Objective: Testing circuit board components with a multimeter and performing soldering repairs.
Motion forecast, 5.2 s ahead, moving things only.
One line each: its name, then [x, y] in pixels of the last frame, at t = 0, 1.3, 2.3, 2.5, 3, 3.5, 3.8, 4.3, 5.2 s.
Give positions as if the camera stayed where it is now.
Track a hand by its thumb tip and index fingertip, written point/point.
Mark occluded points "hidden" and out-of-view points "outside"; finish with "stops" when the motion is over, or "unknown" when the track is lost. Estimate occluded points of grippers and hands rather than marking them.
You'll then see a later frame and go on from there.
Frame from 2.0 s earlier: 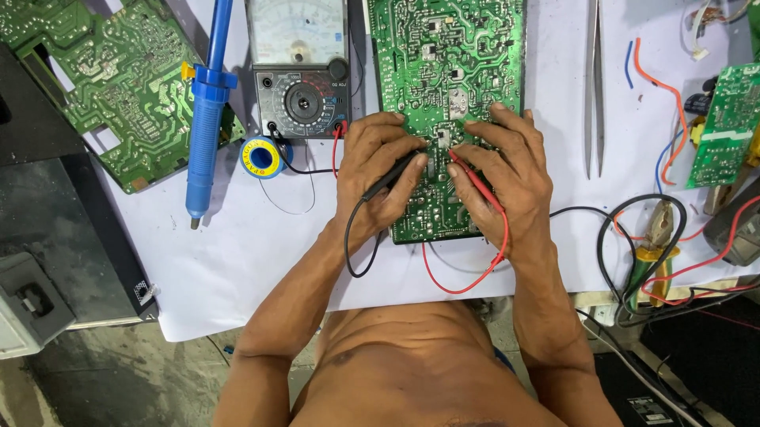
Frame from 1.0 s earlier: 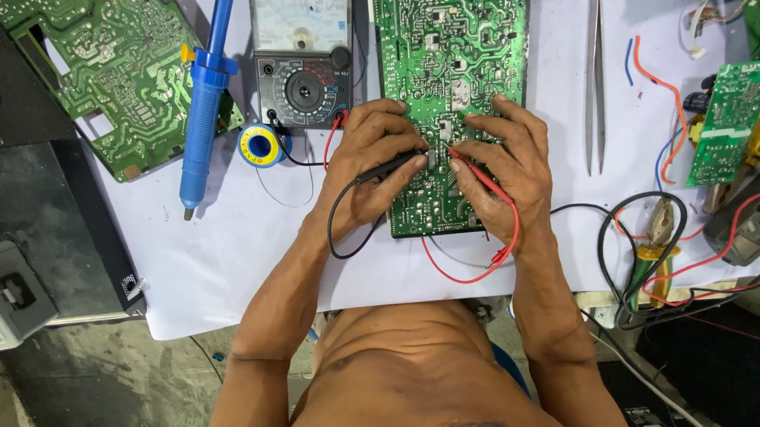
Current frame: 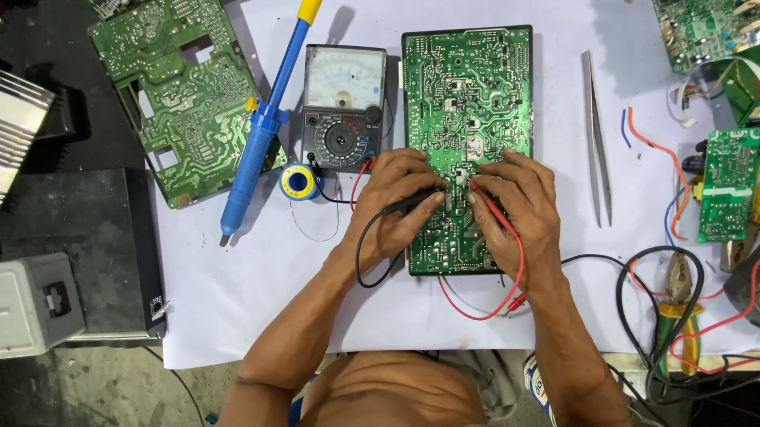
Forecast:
black multimeter probe: [411, 200] [411, 229] [402, 215] [404, 215] [407, 209] [418, 173] [409, 160] [415, 172] [421, 171]
red multimeter probe with red lead: [493, 209] [492, 206] [496, 210] [496, 212] [495, 213] [524, 135] [513, 124] [501, 150] [499, 155]
left hand: [445, 194]/[444, 183] [414, 217]/[443, 192] [432, 207]/[443, 193] [431, 208]/[443, 194] [435, 205]/[444, 189] [443, 160]/[446, 141] [434, 144]/[440, 126] [442, 155]/[453, 144] [444, 151]/[453, 138]
right hand: [468, 191]/[472, 181] [464, 190]/[468, 179] [468, 194]/[467, 185] [468, 195]/[467, 184] [467, 197]/[468, 186] [494, 124]/[494, 116] [480, 120]/[481, 113] [468, 141]/[469, 130] [472, 146]/[475, 130]

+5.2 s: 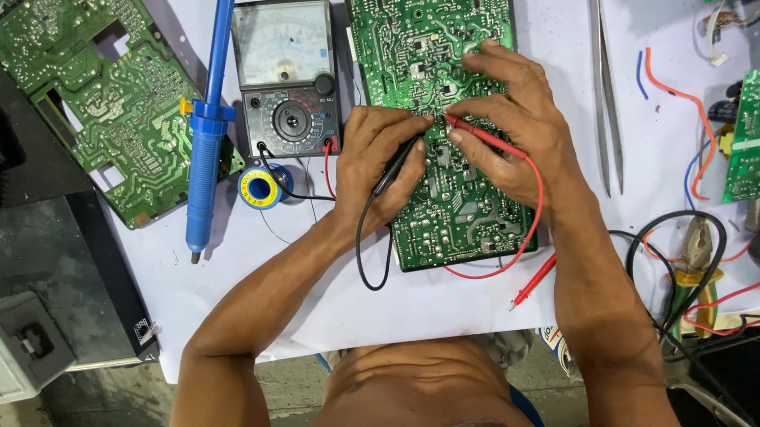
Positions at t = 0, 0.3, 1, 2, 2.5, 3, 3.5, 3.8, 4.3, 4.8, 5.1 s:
black multimeter probe: [395, 165] [395, 161] [411, 192] [400, 162] stops
red multimeter probe with red lead: [487, 138] [489, 138] hidden [446, 189] stops
long metal tweezers: [607, 91] [607, 91] [536, 82] [569, 190] [585, 178] [586, 185] [587, 183] [579, 188] [581, 181] [580, 185] [567, 186]
left hand: [420, 138]/[429, 121] [420, 138]/[425, 118] [447, 167]/[446, 162] [414, 174]/[424, 168] stops
right hand: [454, 125]/[457, 105] [577, 99]/[609, 69] [499, 146]/[485, 127] [465, 130]/[464, 119] [472, 128]/[466, 127] [469, 130]/[466, 129] [468, 128]/[465, 124] [471, 127]/[466, 124] [467, 126]/[463, 123] stops

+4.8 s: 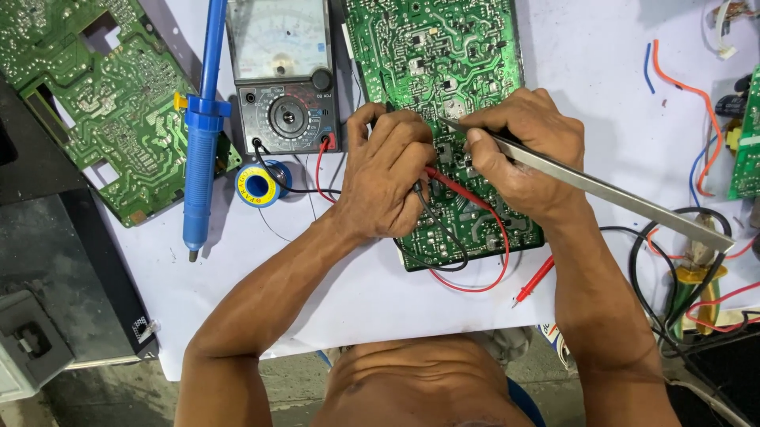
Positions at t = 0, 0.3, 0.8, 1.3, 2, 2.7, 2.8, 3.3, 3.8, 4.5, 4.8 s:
long metal tweezers: [587, 183] [574, 184] [572, 185] [565, 175] [560, 181] [578, 185] [578, 184] [567, 189] [575, 183] [559, 180] [555, 179]
right hand: [468, 127]/[464, 123] [468, 127]/[464, 123] [463, 129]/[459, 121] [456, 131]/[451, 117] [446, 137]/[443, 124] [470, 125]/[464, 119] [469, 128]/[463, 124] [470, 121]/[468, 115] [466, 119]/[463, 111] [460, 120]/[459, 103] [460, 119]/[462, 101]

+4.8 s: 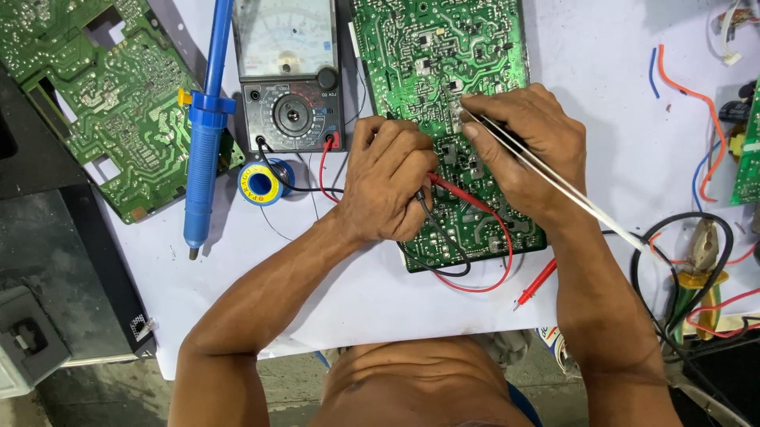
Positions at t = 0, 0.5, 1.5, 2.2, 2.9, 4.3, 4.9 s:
black multimeter probe: [406, 164] [406, 164] [406, 163] [406, 164] [393, 165] stops
long metal tweezers: [559, 183] [583, 180] [594, 184] [605, 172] [577, 184] [574, 184] [567, 186]
left hand: [419, 174]/[431, 169] [419, 175]/[431, 167] [419, 174]/[431, 168] [420, 174]/[430, 169] [405, 172]/[418, 164] stops
right hand: [465, 121]/[467, 104] [480, 114]/[477, 105] [487, 116]/[483, 110] [488, 122]/[481, 122] [470, 132]/[465, 124] [466, 135]/[458, 123] [460, 139]/[454, 126]

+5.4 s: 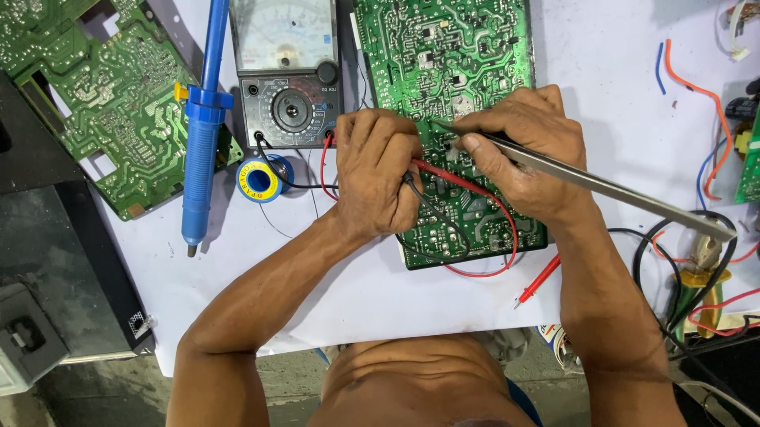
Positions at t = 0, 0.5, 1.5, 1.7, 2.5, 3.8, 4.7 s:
long metal tweezers: [584, 179] [561, 190] [548, 189] [568, 184] [565, 183] [562, 189] [576, 180]
right hand: [464, 136]/[456, 123] [455, 136]/[452, 122] [447, 143]/[446, 126] [452, 142]/[451, 123] [451, 139]/[449, 123] [454, 135]/[455, 113] [470, 126]/[465, 115]

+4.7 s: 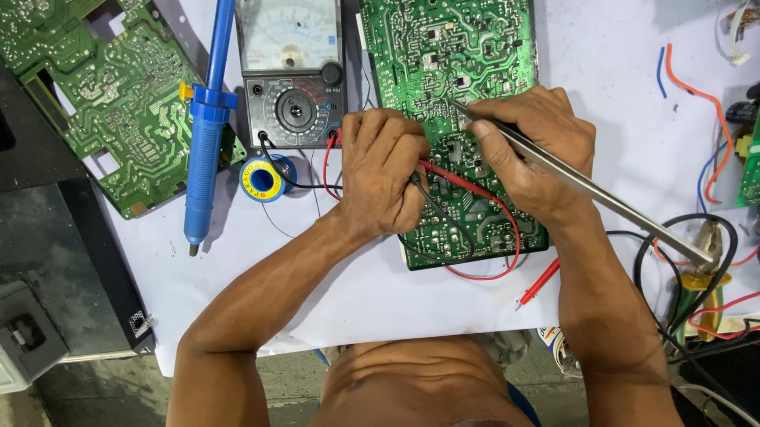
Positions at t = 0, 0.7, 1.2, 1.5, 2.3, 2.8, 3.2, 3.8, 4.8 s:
long metal tweezers: [579, 181] [575, 176] [574, 183] [576, 179] [579, 176] [576, 180] [585, 181] [578, 178] [600, 178]

